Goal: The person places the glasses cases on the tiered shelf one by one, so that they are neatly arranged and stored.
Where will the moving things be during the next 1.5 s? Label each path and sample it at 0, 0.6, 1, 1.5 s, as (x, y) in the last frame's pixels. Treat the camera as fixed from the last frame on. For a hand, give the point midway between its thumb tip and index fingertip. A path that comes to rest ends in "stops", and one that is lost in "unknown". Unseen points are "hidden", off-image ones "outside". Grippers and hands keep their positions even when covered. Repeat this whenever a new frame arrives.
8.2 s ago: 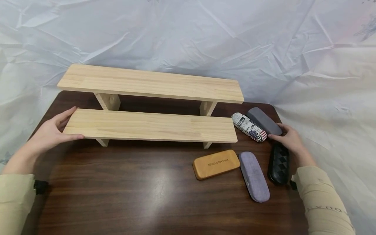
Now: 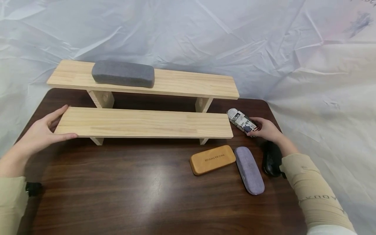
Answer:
newspaper-print glasses case: (243, 121) (243, 122) (250, 116) (260, 100)
right hand: (251, 126) (252, 125) (259, 119) (270, 103)

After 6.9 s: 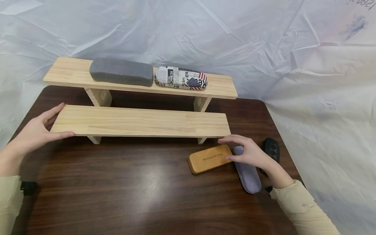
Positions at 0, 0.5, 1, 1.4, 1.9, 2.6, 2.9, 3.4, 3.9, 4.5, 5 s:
tan glasses case: (211, 159) (211, 159) (211, 159) (211, 160) (208, 159) (192, 152) (179, 147) (154, 135) (132, 125) (105, 118) (94, 117)
right hand: (224, 151) (221, 155) (220, 157) (219, 158) (217, 158) (202, 151) (190, 145) (166, 133) (143, 125) (117, 119) (107, 117)

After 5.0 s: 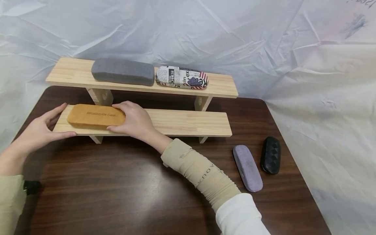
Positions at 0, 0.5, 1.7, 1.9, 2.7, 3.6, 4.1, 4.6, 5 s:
right hand: (109, 117) (104, 116) (116, 117) (122, 116) (165, 124) (221, 142) (239, 154) (251, 163) (254, 167)

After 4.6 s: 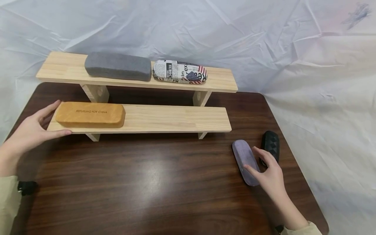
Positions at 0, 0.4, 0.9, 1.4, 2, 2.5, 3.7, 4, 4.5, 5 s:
lavender glasses case: (246, 161) (246, 161) (246, 160) (245, 159) (239, 156) (228, 153) (178, 124) (165, 121) (153, 118) (150, 118)
right hand: (251, 158) (254, 162) (251, 162) (250, 163) (245, 161) (233, 158) (182, 125) (170, 121) (157, 119) (154, 118)

